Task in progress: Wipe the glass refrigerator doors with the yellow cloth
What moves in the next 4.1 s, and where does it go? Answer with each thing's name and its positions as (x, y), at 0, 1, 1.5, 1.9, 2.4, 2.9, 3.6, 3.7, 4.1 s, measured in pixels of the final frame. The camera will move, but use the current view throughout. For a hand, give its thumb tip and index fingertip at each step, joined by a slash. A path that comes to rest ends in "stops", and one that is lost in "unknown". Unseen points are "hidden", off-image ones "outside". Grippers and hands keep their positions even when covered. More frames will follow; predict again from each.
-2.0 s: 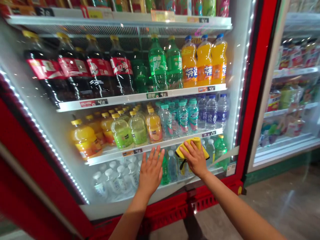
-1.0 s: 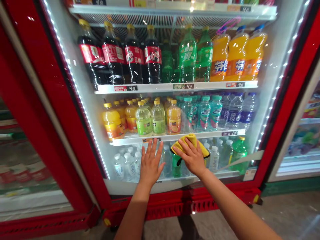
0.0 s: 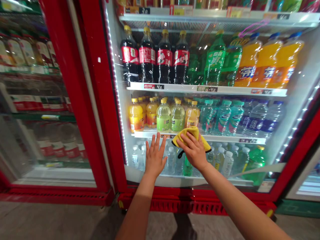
yellow cloth with black trim: (191, 140) (167, 133) (156, 130) (152, 125) (139, 124) (131, 118) (125, 116) (121, 106) (117, 115)
left hand: (166, 156)/(166, 137) (150, 156)/(144, 138) (144, 157)/(137, 139) (137, 154)/(125, 139) (130, 156)/(118, 141) (128, 158)/(119, 143) (128, 159)/(120, 144) (128, 159)/(120, 144) (126, 160)/(120, 145)
right hand: (186, 146)/(177, 141) (159, 142)/(153, 135) (147, 137)/(139, 132) (144, 132)/(137, 129) (130, 133)/(123, 131) (121, 128)/(115, 126) (112, 126)/(110, 126) (107, 118)/(105, 117) (108, 126)/(101, 126)

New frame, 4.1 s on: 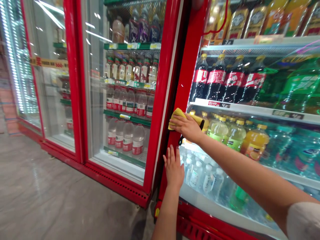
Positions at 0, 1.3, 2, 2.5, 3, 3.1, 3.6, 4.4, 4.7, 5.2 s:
yellow cloth with black trim: (185, 121) (217, 119) (216, 125) (225, 125) (242, 130) (246, 142) (259, 148) (314, 152) outside outside
left hand: (179, 164)/(177, 148) (185, 163)/(184, 145) (195, 163)/(195, 145) (203, 162)/(202, 143) (206, 156)/(207, 138) (207, 152)/(210, 134) (223, 150)/(229, 132) (249, 161)/(265, 145) (253, 164)/(272, 148) (267, 167)/(292, 152)
right hand: (175, 129)/(169, 128) (204, 125)/(197, 122) (205, 134)/(197, 127) (213, 133)/(205, 126) (230, 138)/(220, 129) (233, 150)/(222, 143) (247, 153)/(236, 145) (295, 154)/(288, 140) (319, 168)/(314, 153) outside

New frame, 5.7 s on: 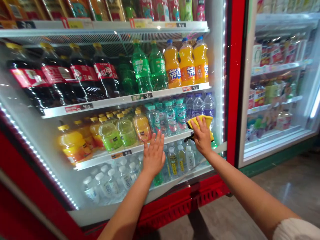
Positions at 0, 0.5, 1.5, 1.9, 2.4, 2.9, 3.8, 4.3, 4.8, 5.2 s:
yellow cloth with black trim: (201, 127) (212, 119) (229, 107) (232, 105) (231, 107) (232, 99) (232, 106) (226, 106) (220, 104) (218, 106)
left hand: (163, 151)/(163, 135) (173, 146)/(177, 130) (205, 130)/(212, 116) (212, 127)/(218, 113) (207, 126)/(215, 112) (208, 123)/(213, 114) (194, 123)/(205, 107) (189, 123)/(197, 107) (187, 125)/(192, 108) (180, 128)/(184, 109)
right hand: (195, 132)/(190, 121) (206, 124)/(203, 112) (223, 114)/(217, 105) (227, 113)/(224, 104) (224, 116)/(223, 103) (226, 107)/(228, 94) (227, 112)/(222, 100) (223, 116)/(215, 101) (217, 114)/(212, 97) (214, 116)/(208, 101)

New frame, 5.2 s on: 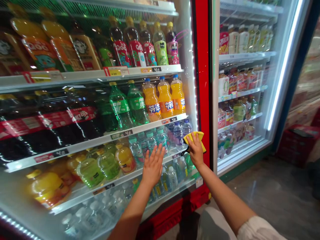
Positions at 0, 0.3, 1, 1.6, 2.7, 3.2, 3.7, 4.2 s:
yellow cloth with black trim: (194, 141) (186, 148) (175, 141) (156, 149) (136, 165) (132, 168) (124, 178) (105, 176)
left hand: (162, 163)/(165, 148) (160, 166)/(162, 151) (149, 172)/(148, 155) (136, 180)/(126, 165) (152, 170)/(150, 158) (146, 174)/(145, 161) (138, 186)/(137, 173) (121, 184)/(118, 170)
right hand: (192, 148)/(186, 137) (185, 153)/(176, 145) (172, 147)/(163, 139) (153, 155)/(144, 146) (162, 162)/(153, 153) (155, 162)/(142, 154) (145, 168)/(130, 159) (131, 176)/(112, 170)

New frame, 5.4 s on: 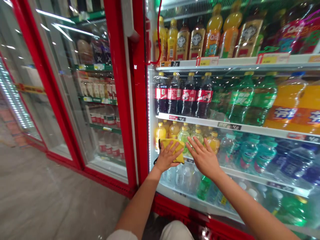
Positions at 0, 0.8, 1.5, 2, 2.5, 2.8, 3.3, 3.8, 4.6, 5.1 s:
yellow cloth with black trim: (171, 150) (155, 145) (153, 123) (157, 118) (174, 127) (172, 121) (187, 117) (205, 117) (237, 148) (249, 142)
left hand: (179, 162)/(181, 148) (164, 153)/(163, 140) (165, 129)/(158, 117) (170, 125)/(163, 113) (187, 136)/(183, 122) (186, 127)/(179, 114) (202, 127)/(197, 110) (220, 129)/(220, 111) (236, 162)/(255, 157) (249, 160)/(273, 148)
right hand: (194, 154)/(185, 144) (183, 149)/(175, 140) (194, 142)/(185, 133) (201, 147)/(193, 136) (209, 145)/(201, 133) (217, 145)/(208, 136) (227, 147)/(219, 137) (249, 151)/(239, 142) (278, 159)/(265, 146) (302, 163)/(288, 149)

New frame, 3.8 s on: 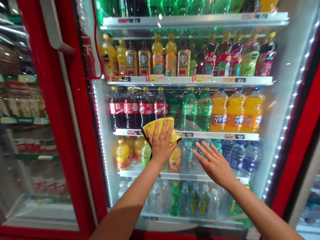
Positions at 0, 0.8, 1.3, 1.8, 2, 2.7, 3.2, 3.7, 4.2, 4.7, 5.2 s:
yellow cloth with black trim: (161, 132) (194, 158) (202, 151) (210, 143) (212, 144) (233, 139) (246, 146) (254, 148) (268, 150) (270, 127) (263, 122)
left hand: (176, 142)/(172, 126) (195, 172)/(207, 164) (205, 167)/(218, 153) (215, 157)/(228, 145) (211, 154)/(226, 149) (237, 157)/(253, 142) (249, 158)/(266, 149) (254, 158)/(273, 152) (267, 160)/(284, 157) (268, 146)/(292, 134) (269, 141)/(290, 122)
right hand: (202, 160)/(193, 152) (223, 162)/(211, 152) (238, 162)/(226, 153) (245, 164)/(232, 155) (254, 164)/(246, 153) (268, 164)/(257, 152) (279, 169)/(268, 155) (284, 171)/(274, 158) (291, 173)/(283, 159) (304, 169)/(298, 151) (311, 150)/(312, 131)

